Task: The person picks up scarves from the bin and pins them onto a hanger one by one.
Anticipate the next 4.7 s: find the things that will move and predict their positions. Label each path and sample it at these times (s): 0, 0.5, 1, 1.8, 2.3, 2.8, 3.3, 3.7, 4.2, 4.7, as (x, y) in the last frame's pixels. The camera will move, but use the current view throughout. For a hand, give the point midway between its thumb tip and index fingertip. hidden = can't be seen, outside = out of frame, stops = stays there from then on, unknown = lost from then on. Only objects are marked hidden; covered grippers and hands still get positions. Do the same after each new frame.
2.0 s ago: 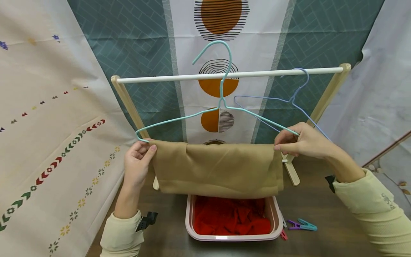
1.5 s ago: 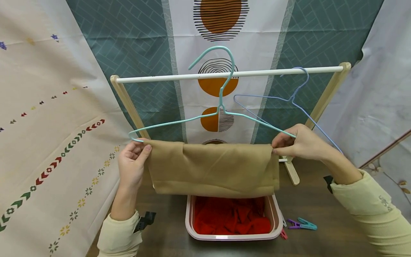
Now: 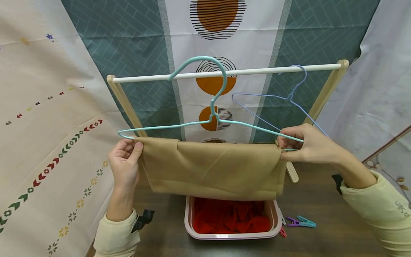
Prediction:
mint green hanger: (214, 119) (214, 119) (214, 115) (212, 120) (214, 118) (223, 94) (225, 94) (221, 108) (217, 122) (222, 122)
tan fringed scarf: (213, 169) (213, 170) (212, 170) (213, 170) (214, 169) (218, 166) (223, 166) (223, 172) (222, 180) (220, 180)
left hand: (138, 142) (138, 142) (138, 143) (137, 142) (140, 141) (148, 139) (150, 146) (134, 134) (152, 151) (150, 145)
right hand: (281, 152) (277, 154) (279, 151) (277, 147) (277, 147) (283, 133) (286, 128) (282, 136) (277, 150) (282, 163)

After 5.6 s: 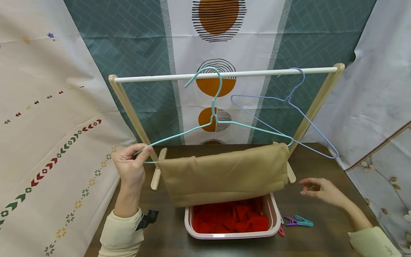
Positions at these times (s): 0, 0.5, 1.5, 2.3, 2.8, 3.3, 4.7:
mint green hanger: (214, 120) (212, 116) (220, 120) (229, 120) (231, 121) (235, 124) (239, 125)
tan fringed scarf: (225, 176) (226, 173) (234, 174) (232, 176) (230, 176) (231, 178) (232, 179)
teal clothespin: (304, 222) (304, 222) (297, 208) (293, 183) (286, 174) (262, 167) (205, 153)
left hand: (149, 147) (148, 147) (158, 149) (163, 148) (165, 149) (170, 149) (173, 149)
right hand: (299, 189) (292, 214) (294, 208) (292, 184) (287, 171) (266, 164) (205, 154)

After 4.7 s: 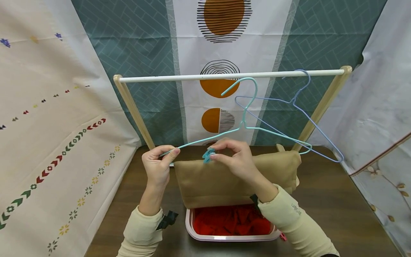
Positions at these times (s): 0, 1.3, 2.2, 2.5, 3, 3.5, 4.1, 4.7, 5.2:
mint green hanger: (243, 126) (243, 128) (238, 127) (236, 127) (233, 126) stops
teal clothespin: (208, 155) (190, 160) (188, 161) (185, 160) (184, 160) stops
left hand: (176, 150) (176, 151) (172, 151) (170, 151) (169, 150) stops
right hand: (208, 155) (189, 158) (217, 167) (230, 173) (249, 183) (265, 192) (283, 198) (287, 203) (286, 212)

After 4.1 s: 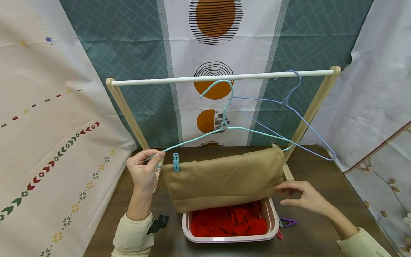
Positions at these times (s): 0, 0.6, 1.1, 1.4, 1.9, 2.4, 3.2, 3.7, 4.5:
purple clothespin: (289, 223) (289, 223) (289, 223) (289, 223) (289, 223) (291, 222) (292, 207) (292, 197) (291, 187)
right hand: (277, 197) (282, 202) (281, 212) (281, 220) (279, 221) (282, 222) (288, 207) (289, 198) (289, 188)

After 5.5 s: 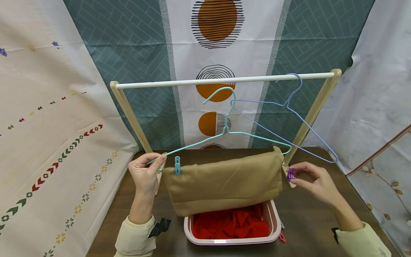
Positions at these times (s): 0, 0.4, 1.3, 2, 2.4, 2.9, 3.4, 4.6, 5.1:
mint green hanger: (226, 131) (227, 132) (228, 136) (226, 137) (226, 139) (224, 142) (222, 141) (212, 123) (192, 95)
tan fringed scarf: (224, 184) (225, 184) (222, 184) (221, 186) (221, 188) (222, 191) (222, 191) (220, 179) (209, 157)
teal clothespin: (177, 165) (178, 165) (177, 165) (175, 167) (175, 168) (174, 168) (172, 166) (169, 150) (159, 124)
purple clothespin: (291, 175) (288, 162) (275, 154) (275, 156) (276, 161) (279, 171) (280, 170) (274, 160) (255, 134)
left hand: (162, 156) (162, 156) (160, 158) (158, 159) (158, 159) (159, 158) (139, 139) (125, 113) (126, 112)
right hand: (290, 176) (289, 163) (275, 152) (279, 152) (272, 146) (265, 156) (267, 153) (259, 138) (237, 109)

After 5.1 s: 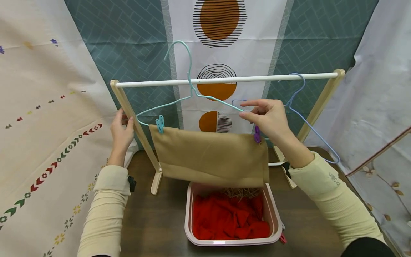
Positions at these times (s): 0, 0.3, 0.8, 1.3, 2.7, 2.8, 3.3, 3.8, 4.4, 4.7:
mint green hanger: (194, 94) (183, 86) (171, 59) (178, 80) (173, 109) (174, 110) stops
tan fringed scarf: (211, 158) (204, 149) (192, 133) (194, 141) (191, 151) (192, 152) (190, 154) stops
teal clothespin: (161, 124) (155, 118) (138, 101) (147, 114) (153, 127) (154, 127) stops
purple clothespin: (258, 134) (247, 122) (238, 100) (236, 115) (220, 140) (218, 142) (216, 147) (215, 152) stops
right hand: (239, 109) (228, 97) (219, 72) (221, 91) (206, 124) (204, 127) (204, 131) (211, 141) (229, 153) (237, 161)

